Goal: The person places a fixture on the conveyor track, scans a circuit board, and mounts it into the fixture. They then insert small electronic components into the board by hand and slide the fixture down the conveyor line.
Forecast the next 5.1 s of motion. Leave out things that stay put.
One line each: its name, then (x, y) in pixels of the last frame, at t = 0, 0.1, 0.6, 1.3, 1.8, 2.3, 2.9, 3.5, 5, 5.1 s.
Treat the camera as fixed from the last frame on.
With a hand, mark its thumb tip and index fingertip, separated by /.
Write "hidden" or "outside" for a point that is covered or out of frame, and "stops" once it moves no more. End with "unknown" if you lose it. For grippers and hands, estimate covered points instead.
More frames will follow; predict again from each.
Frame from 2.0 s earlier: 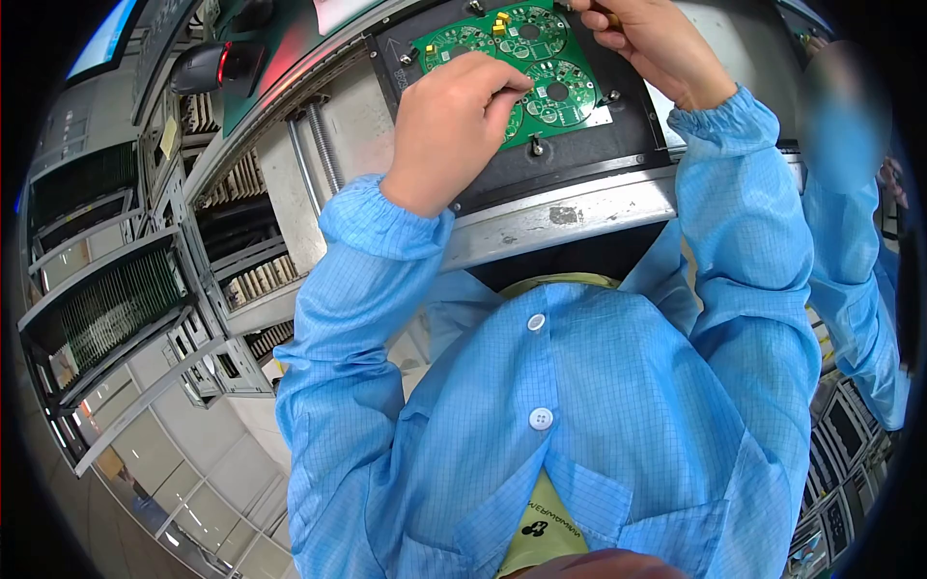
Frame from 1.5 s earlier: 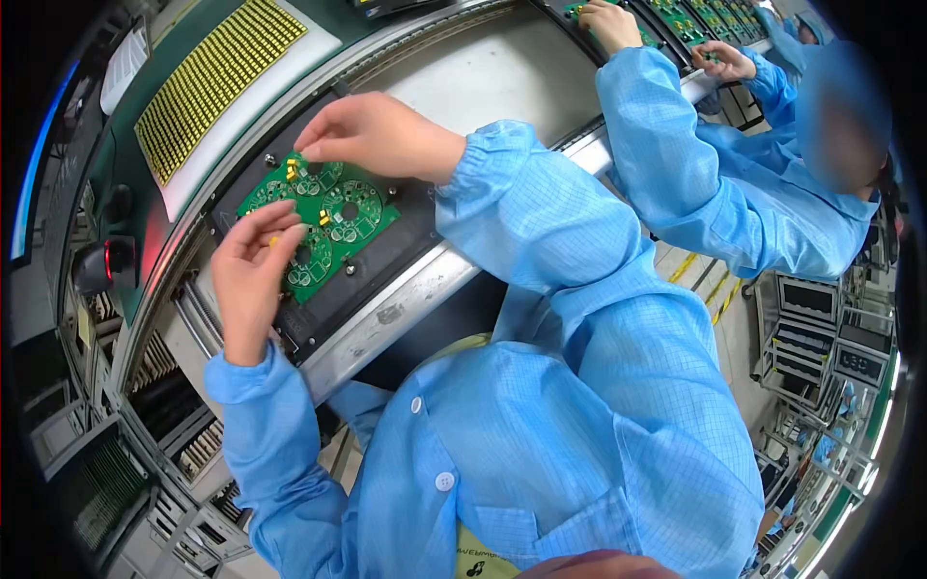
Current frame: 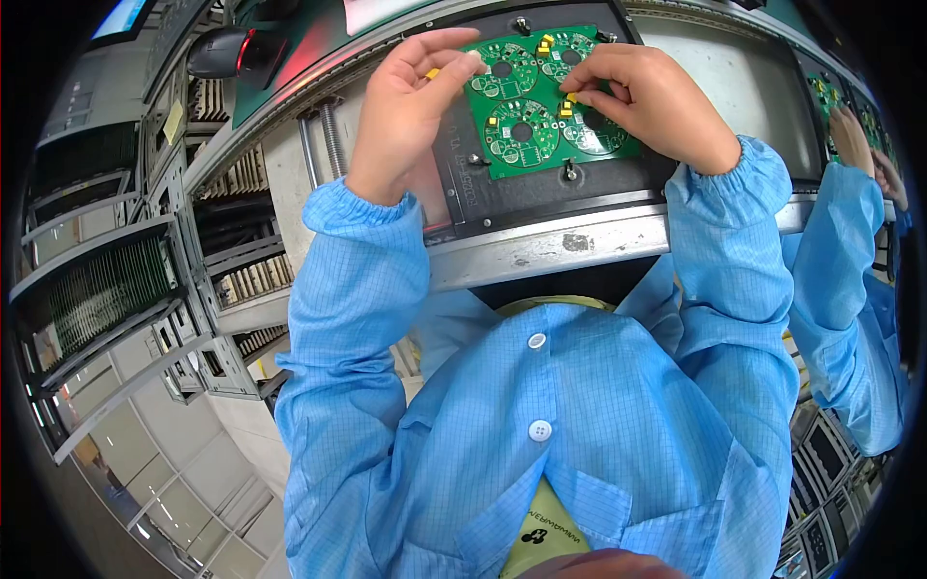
small yellow component: hidden (475, 58) (478, 64) hidden hidden (504, 68) stops
small yellow component: hidden hidden hidden (624, 17) (581, 33) (488, 46) (486, 55) (496, 54) (523, 58) (523, 58)
small yellow component: (432, 72) (417, 71) hidden hidden hidden (420, 61) (458, 62) (471, 68) (527, 119) (528, 119)
left hand: (471, 58)/(477, 37) (464, 57)/(463, 35) (466, 73)/(469, 60) (472, 66)/(481, 62) (479, 68)/(488, 58) (430, 63)/(439, 35) (460, 69)/(467, 51) (474, 76)/(477, 59) (516, 126)/(518, 111) (516, 124)/(519, 112)
right hand: (582, 98)/(566, 81) (581, 95)/(566, 78) (623, 19)/(589, 8) (622, 12)/(594, 11) (586, 28)/(574, 31) (510, 41)/(511, 36) (510, 47)/(509, 44) (514, 48)/(512, 42) (596, 12)/(573, 2) (597, 7)/(573, 2)

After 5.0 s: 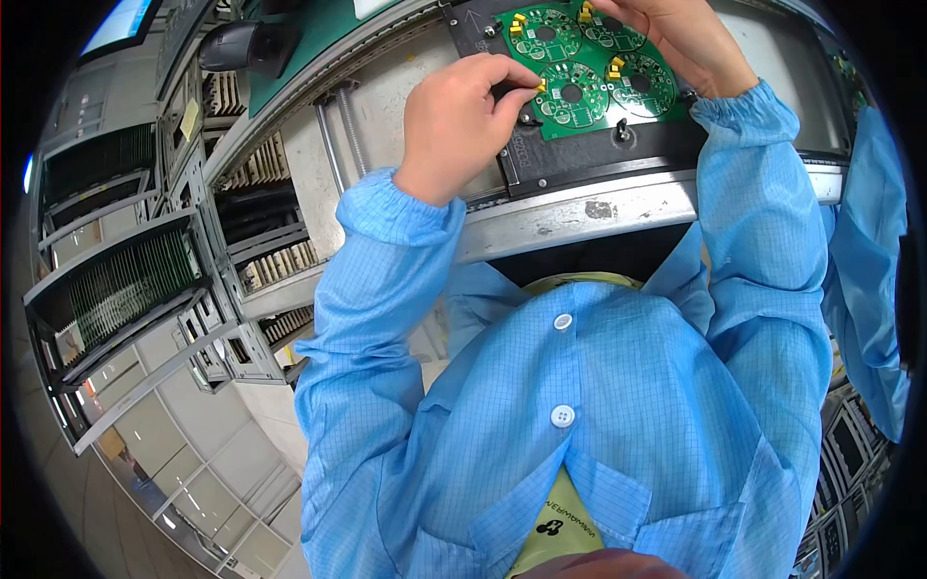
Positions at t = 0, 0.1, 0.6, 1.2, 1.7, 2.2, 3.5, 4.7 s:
black square fixture: hidden hidden hidden hidden hidden hidden (303, 458) (258, 472)
small yellow component: (540, 85) (542, 86) hidden hidden (557, 77) (557, 77) hidden hidden
small yellow component: hidden hidden hidden (571, 41) (560, 64) (560, 68) hidden hidden
left hand: (530, 94)/(531, 79) (531, 92)/(533, 79) (535, 94)/(543, 89) (537, 91)/(549, 81) (538, 91)/(543, 73) (512, 73)/(511, 60) (462, 76)/(459, 68) (279, 455)/(253, 460)
right hand: outside outside (578, 13)/(572, 11) (577, 51)/(578, 38) (575, 70)/(569, 55) (578, 76)/(573, 61) (741, 102)/(738, 99) (565, 112)/(562, 82)

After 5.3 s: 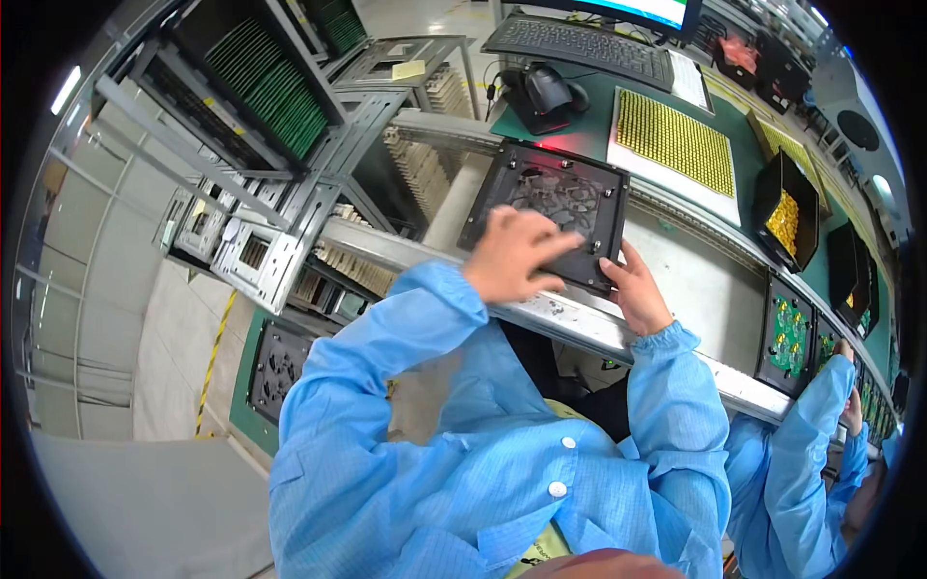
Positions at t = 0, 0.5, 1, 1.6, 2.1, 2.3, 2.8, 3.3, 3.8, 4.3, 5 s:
black square fixture: (550, 210) (543, 219) (601, 241) stops
green circuit board: hidden hidden hidden (595, 178) (612, 193) (579, 153) (575, 141) (565, 149) (555, 136) (599, 218) (588, 137)
left hand: (554, 273)/(579, 239) (476, 213)/(468, 185) (246, 42)/(225, 43) (558, 190)/(579, 194) (568, 171)/(577, 164) (531, 138)/(544, 133) (529, 128)/(542, 124) (520, 139)/(530, 135) (522, 140)/(534, 137) (573, 167)/(574, 161) (557, 138)/(564, 139)
right hand: (603, 261)/(606, 237) (592, 280)/(600, 255) (658, 273)/(683, 254) (645, 200)/(613, 201) (643, 199)/(637, 194) (645, 201)/(640, 190) (632, 209)/(628, 204) (631, 212)/(627, 206) (628, 215)/(625, 210) (656, 201)/(645, 196) (654, 203)/(645, 198)

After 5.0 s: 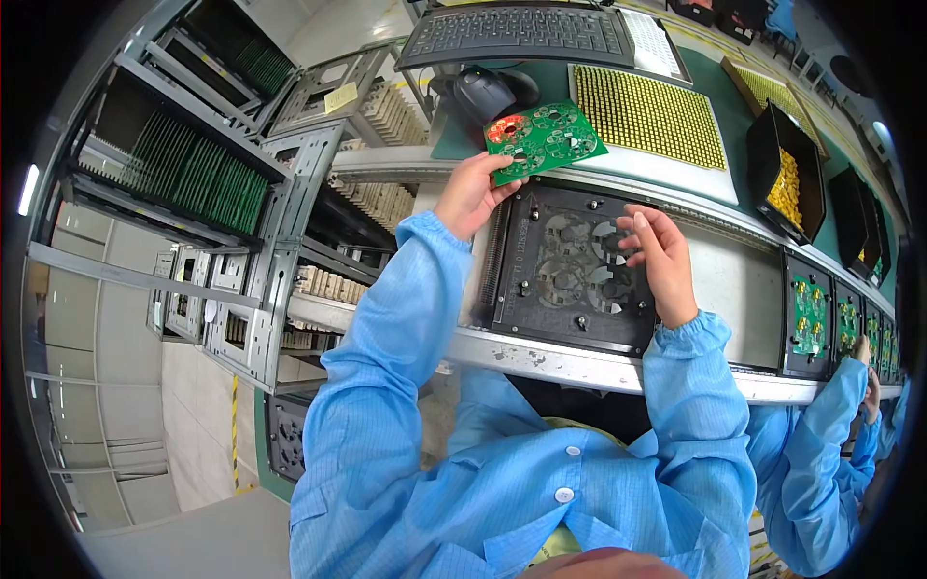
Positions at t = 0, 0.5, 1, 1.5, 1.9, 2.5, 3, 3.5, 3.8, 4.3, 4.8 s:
green circuit board: (545, 142) (548, 153) (542, 128) (597, 200) (604, 261) (598, 265) (598, 267) (608, 273) stops
left hand: (507, 156)/(516, 153) (498, 139)/(512, 138) (486, 127)/(494, 127) (585, 246)/(585, 230) (555, 268)/(560, 250) (556, 275)/(572, 244) (556, 217)/(562, 195) (558, 223)/(564, 206) (553, 264)/(566, 235) (555, 301)/(561, 288) (610, 320)/(628, 300)
right hand: (636, 217)/(625, 208) (630, 221)/(621, 213) (623, 226)/(615, 218) (636, 222)/(626, 210) (646, 251)/(643, 237) (638, 266)/(651, 238) (605, 289)/(613, 245) (647, 241)/(652, 231) (615, 225)/(614, 205) (642, 275)/(648, 247) (656, 312)/(656, 303)

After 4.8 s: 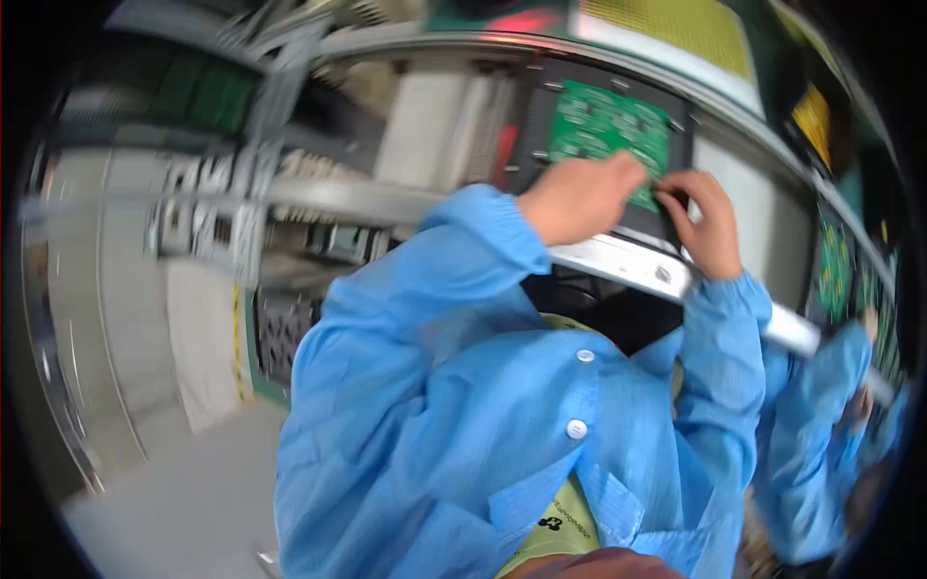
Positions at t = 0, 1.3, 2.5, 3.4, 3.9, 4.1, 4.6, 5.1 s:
stack of black fixtures: hidden (329, 495) (344, 478) (336, 486) (373, 478) (370, 475) (290, 349) (290, 349)
black square fixture: hidden hidden (303, 520) (303, 520) (303, 520) (303, 520) (303, 520) (478, 566)
left hand: (611, 198)/(634, 178) (337, 506)/(350, 506) (356, 507)/(352, 490) (360, 500)/(356, 482) (397, 527)/(407, 503) (401, 520)/(405, 496) (300, 446)/(303, 454) (473, 552)/(493, 545)
right hand: (666, 199)/(667, 188) (725, 151)/(725, 139) (727, 134)/(733, 119) (334, 490)/(335, 442) (361, 479)/(361, 436) (362, 479)/(351, 439) (279, 315)/(258, 297) (381, 170)/(321, 180)

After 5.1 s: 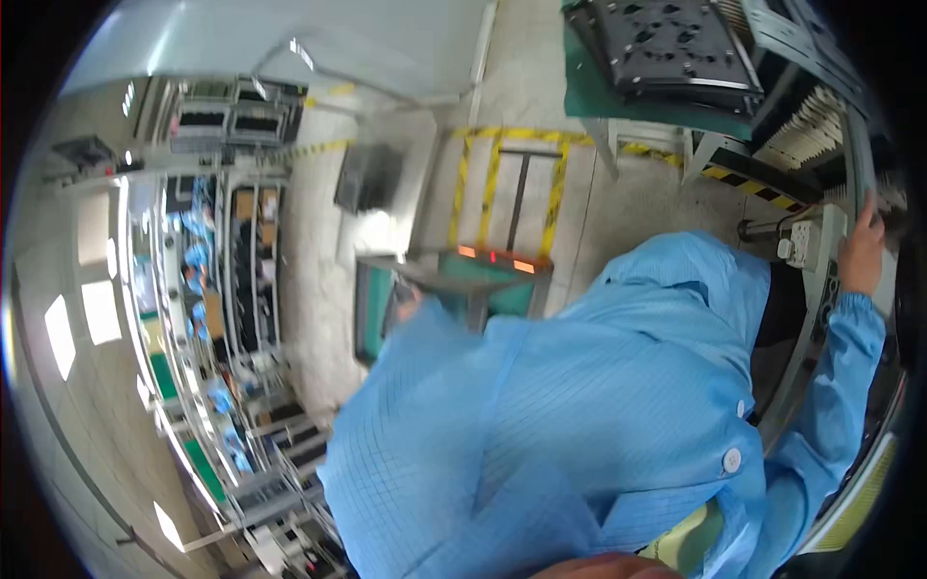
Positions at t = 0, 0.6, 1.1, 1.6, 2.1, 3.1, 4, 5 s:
black square fixture: (401, 301) (413, 254) (423, 213) (674, 27) (747, 48) (819, 103) stops
left hand: (412, 285)/(422, 301) (376, 330)/(385, 343) (387, 193)/(378, 198) outside (697, 104)/(730, 73) unknown
right hand: (860, 234)/(871, 187) (862, 232)/(871, 187) (864, 238)/(875, 193) (863, 242)/(875, 201) (862, 254)/(878, 221) (801, 547)/(802, 547) (827, 533)/(829, 536) (808, 548)/(814, 534)

